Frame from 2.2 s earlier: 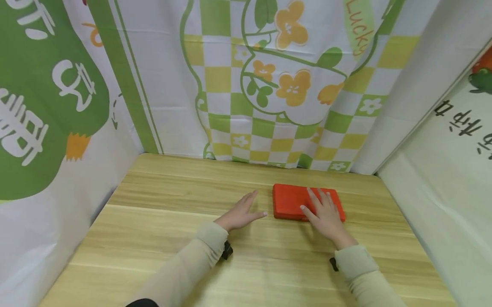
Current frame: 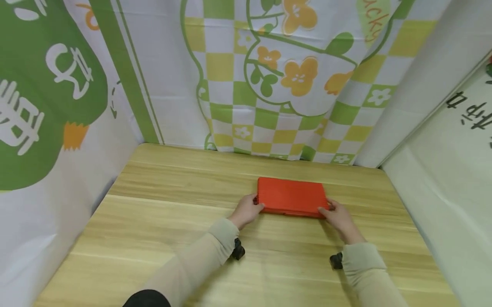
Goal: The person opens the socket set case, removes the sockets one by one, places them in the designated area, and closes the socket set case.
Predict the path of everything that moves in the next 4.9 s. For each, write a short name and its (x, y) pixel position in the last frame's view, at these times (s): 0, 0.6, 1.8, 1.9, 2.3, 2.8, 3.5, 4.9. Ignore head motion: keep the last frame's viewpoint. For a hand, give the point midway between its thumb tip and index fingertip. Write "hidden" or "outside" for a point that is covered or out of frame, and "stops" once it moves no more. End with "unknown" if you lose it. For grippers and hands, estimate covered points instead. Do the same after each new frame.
red plastic socket set case: (292, 197) (277, 198) (273, 201) stops
left hand: (266, 198) (250, 199) (260, 197) (259, 197) (259, 197) (259, 195) (258, 196) (253, 177)
right hand: (325, 201) (311, 203) (287, 223) (285, 223) (283, 219) (282, 214) (279, 214) (292, 229)

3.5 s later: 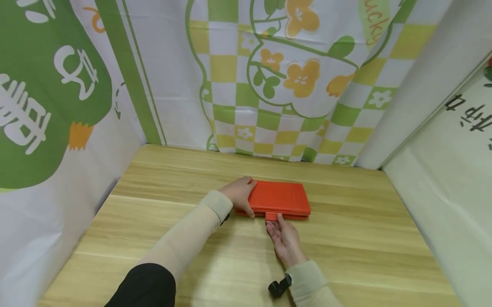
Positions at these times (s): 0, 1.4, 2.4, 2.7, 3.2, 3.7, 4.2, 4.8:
red plastic socket set case: (274, 199) (275, 200) (276, 200) (276, 203) (276, 207) stops
small silver socket: hidden hidden (263, 171) (262, 174) (261, 180) stops
left hand: (260, 196) (256, 177) (250, 170) (250, 175) (252, 182) (250, 184) (250, 185) (253, 176)
right hand: (281, 214) (294, 229) (297, 240) (298, 243) (299, 245) (292, 220) stops

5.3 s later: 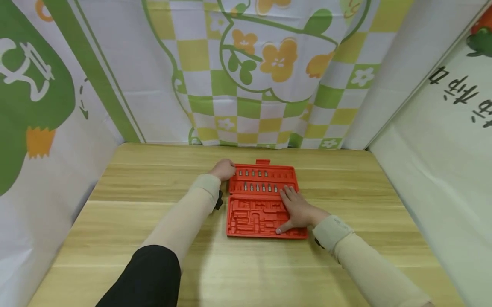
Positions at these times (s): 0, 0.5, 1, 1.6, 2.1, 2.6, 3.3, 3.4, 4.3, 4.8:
small silver socket: (234, 171) (235, 170) (233, 171) (226, 166) (222, 177) (221, 178) (221, 179) (221, 179) hidden hidden
left hand: (239, 170) (239, 169) (238, 167) (229, 160) (224, 173) stops

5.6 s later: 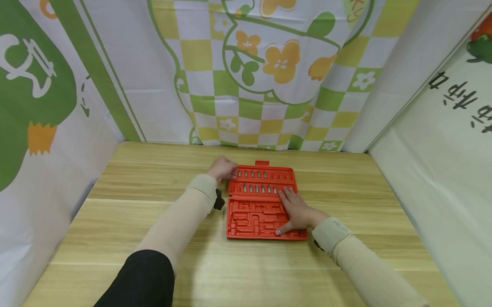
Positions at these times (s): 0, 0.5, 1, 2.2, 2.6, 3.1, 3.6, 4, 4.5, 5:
small silver socket: (240, 174) (240, 174) (240, 174) (239, 174) (238, 164) (231, 165) (218, 168) (216, 176) stops
left hand: (242, 167) (243, 171) (245, 173) (243, 172) (242, 161) (233, 160) (223, 164) (220, 173) stops

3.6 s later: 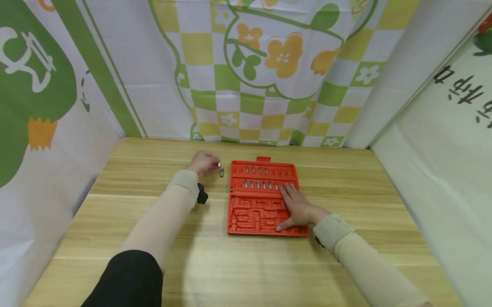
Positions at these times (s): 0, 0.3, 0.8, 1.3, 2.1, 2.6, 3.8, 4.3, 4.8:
left hand: (224, 160) (221, 169) (219, 173) (220, 172) (218, 171) (227, 162) (253, 166) stops

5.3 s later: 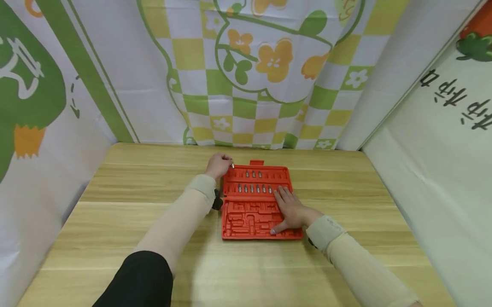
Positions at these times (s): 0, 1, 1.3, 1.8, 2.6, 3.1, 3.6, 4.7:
small silver socket: (233, 165) (209, 172) (205, 175) (208, 177) (209, 178) (209, 178) hidden hidden
left hand: (237, 161) (212, 169) (208, 174) (208, 174) (210, 174) (214, 168) (240, 168) (253, 171)

